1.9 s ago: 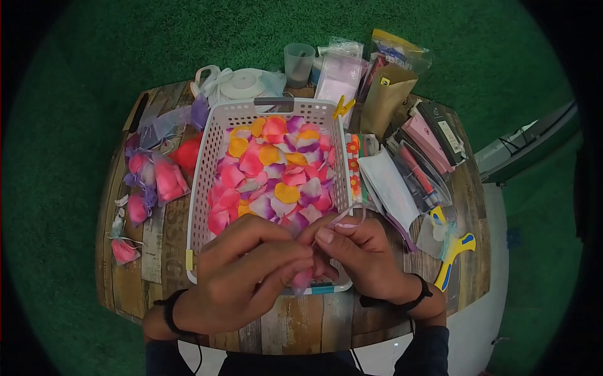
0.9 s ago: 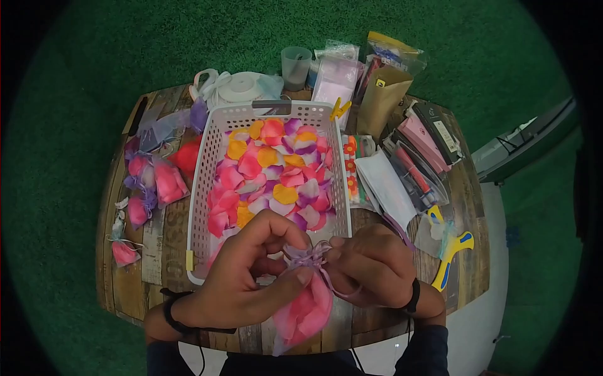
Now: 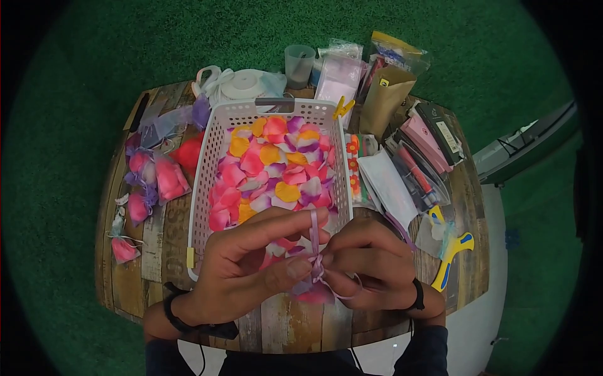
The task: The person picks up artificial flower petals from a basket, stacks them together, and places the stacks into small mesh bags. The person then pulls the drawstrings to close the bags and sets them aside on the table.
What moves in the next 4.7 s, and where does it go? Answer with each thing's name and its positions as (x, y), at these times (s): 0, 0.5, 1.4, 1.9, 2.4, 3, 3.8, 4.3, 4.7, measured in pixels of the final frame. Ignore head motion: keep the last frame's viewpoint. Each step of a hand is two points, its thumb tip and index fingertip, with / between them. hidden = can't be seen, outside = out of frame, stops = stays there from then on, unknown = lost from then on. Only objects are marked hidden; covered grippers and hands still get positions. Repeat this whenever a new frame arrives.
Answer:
lilac mesh bag of pink petals: (311, 285) (290, 257) (286, 250) (145, 261) (145, 236) stops
white plastic basket of petals: (271, 188) (271, 188) (271, 188) (271, 188) (273, 205) (269, 258) (285, 262) stops
stack of pink petals: hidden hidden hidden hidden hidden hidden (279, 230) (266, 195) (307, 196)
left hand: (305, 264)/(320, 216) (260, 212)/(270, 183) (190, 189)/(202, 155) (130, 234)/(129, 218) (204, 230)/(203, 206) (239, 239)/(230, 225) (267, 230)/(262, 224) (256, 196)/(255, 186) (245, 183)/(246, 155)
right hand: (321, 273)/(327, 265) (338, 291)/(337, 284) (376, 265)/(370, 260) (314, 259)/(308, 242) (317, 321)/(304, 294) outside/(290, 363) (317, 245)/(302, 222) (290, 218)/(292, 174) (326, 184)/(324, 177)

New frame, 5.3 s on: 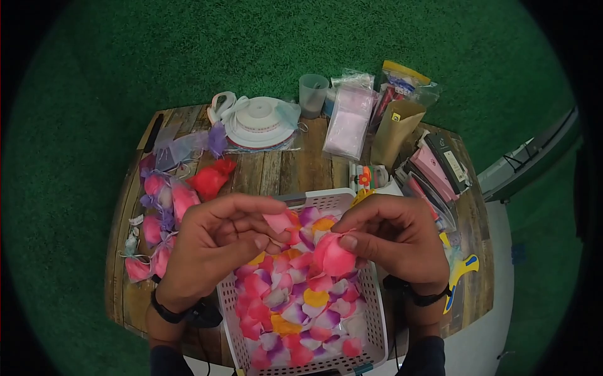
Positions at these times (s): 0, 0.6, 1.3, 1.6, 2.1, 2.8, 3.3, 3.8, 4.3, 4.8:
stack of pink petals: (333, 255) (326, 255) (298, 253) (308, 273) (288, 249) (326, 216) (330, 223) (355, 226) (331, 234) (336, 250)
left hand: (268, 229)/(275, 210) (283, 255)/(290, 229) (288, 254)/(286, 247) (300, 271)/(296, 265) (281, 254)/(270, 246) (318, 224)/(300, 221) (311, 238)/(295, 225) (305, 223)/(293, 201) (312, 233)/(310, 201) (314, 257)/(319, 217)
right hand: (347, 240)/(340, 230) (340, 242)/(333, 231) (342, 269)/(329, 249) (341, 266)/(333, 248) (375, 278)/(360, 231) (341, 230)/(333, 186) (342, 224)/(341, 192) (389, 215)/(388, 202) (347, 237)/(337, 219) (350, 250)/(349, 225)

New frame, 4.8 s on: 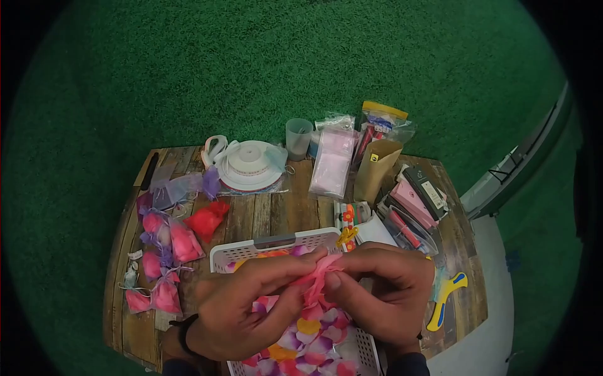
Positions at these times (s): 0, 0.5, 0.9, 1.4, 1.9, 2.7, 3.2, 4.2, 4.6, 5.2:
stack of pink petals: (318, 280) (319, 270) (321, 272) (318, 268) (316, 270) (422, 191) (394, 194) (343, 163) (195, 179) (276, 176)
left hand: (302, 286)/(304, 257) (311, 307)/(304, 252) (300, 281)/(306, 242) (302, 277)/(306, 249) (307, 290)/(300, 262) (269, 359)/(263, 357) (284, 255)/(279, 249) (354, 264)/(326, 239) (194, 219)/(181, 195) (276, 183)/(269, 167)
right hand: (330, 279)/(327, 261) (332, 273)/(334, 253) (336, 269)/(346, 237) (332, 270)/(333, 243) (336, 262)/(335, 249) (442, 191)/(433, 172) (418, 192)/(410, 181) (373, 153)/(359, 146) (243, 158)/(242, 137) (302, 183)/(293, 173)

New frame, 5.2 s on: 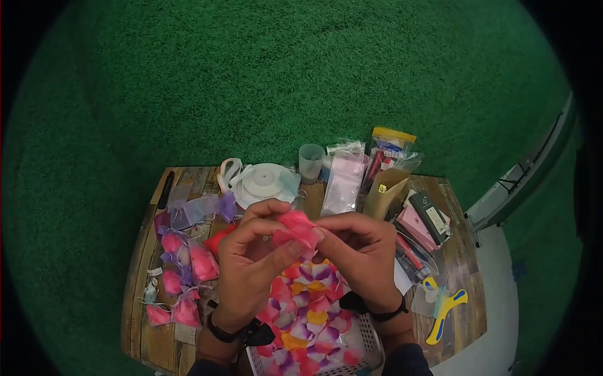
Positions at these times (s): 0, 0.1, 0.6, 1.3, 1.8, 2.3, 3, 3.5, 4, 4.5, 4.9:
stack of pink petals: (297, 232) (299, 231) (316, 226) (295, 228) (303, 232) (299, 227) (302, 228) (314, 227) (304, 241) (309, 231) (311, 231)
left hand: (297, 241)/(292, 228) (298, 241)/(295, 228) (300, 242)/(298, 229) (288, 236)/(289, 224) (298, 236)/(297, 228) (297, 232)/(288, 234) (296, 233)/(288, 222) (298, 233)/(291, 224) (298, 238)/(292, 232) (297, 237)/(298, 218) (301, 236)/(301, 220)
right hand: (318, 236)/(311, 226) (319, 235)/(311, 225) (339, 224)/(332, 216) (322, 243)/(319, 228) (323, 241)/(319, 229) (323, 237)/(321, 230) (309, 247)/(316, 232) (326, 231)/(329, 229) (317, 254)/(316, 247) (325, 234)/(326, 222) (323, 236)/(323, 224)

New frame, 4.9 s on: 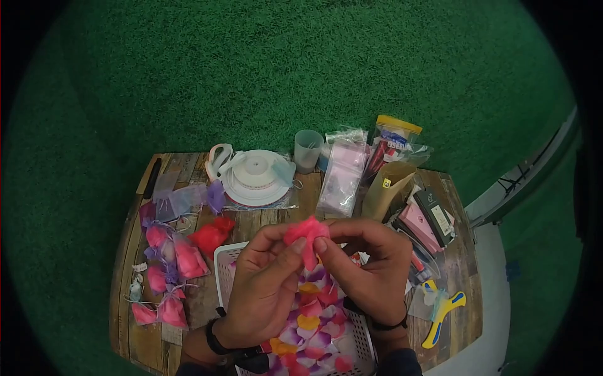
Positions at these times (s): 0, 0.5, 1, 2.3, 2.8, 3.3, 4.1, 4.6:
stack of pink petals: (307, 238) (311, 237) (314, 243) (272, 244) (307, 264) (314, 264) (311, 274) (308, 270)
left hand: (294, 244)/(295, 223) (310, 259)/(304, 223) (310, 251)/(306, 230) (278, 243)/(279, 235) (296, 264)/(301, 254) (306, 274)/(313, 256) (299, 275)/(311, 260) (311, 295)/(309, 261)
right hand: (322, 244)/(322, 230) (326, 240)/(337, 211) (322, 259)/(325, 244) (315, 317)/(306, 307) (317, 275)/(319, 260) (324, 270)/(336, 252) (327, 274)/(335, 256) (323, 277)/(331, 270)

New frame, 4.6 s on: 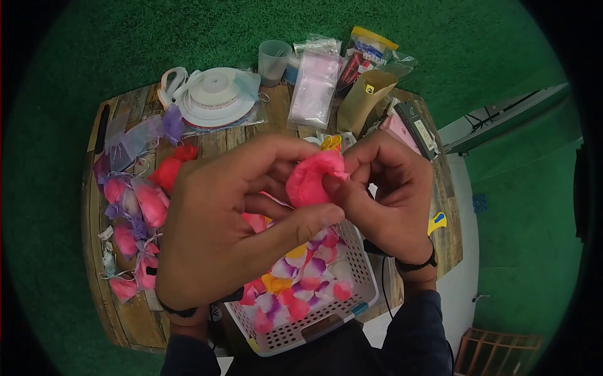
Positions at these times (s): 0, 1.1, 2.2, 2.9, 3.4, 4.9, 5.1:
stack of pink petals: (316, 179) (205, 149) (273, 205) (258, 184) (147, 145) (236, 187) (240, 204)
left hand: (332, 211)/(318, 163) (190, 154)/(198, 130) (258, 206)/(266, 187) (246, 200)/(251, 181) (137, 152)/(152, 131) (228, 201)/(230, 184) (225, 211)/(227, 195)
right hand: (332, 187)/(341, 176) (262, 195)/(262, 189) (322, 203)/(280, 166) (287, 182)/(268, 136) (264, 179)/(274, 176) (271, 208)/(249, 197) (275, 208)/(247, 195)

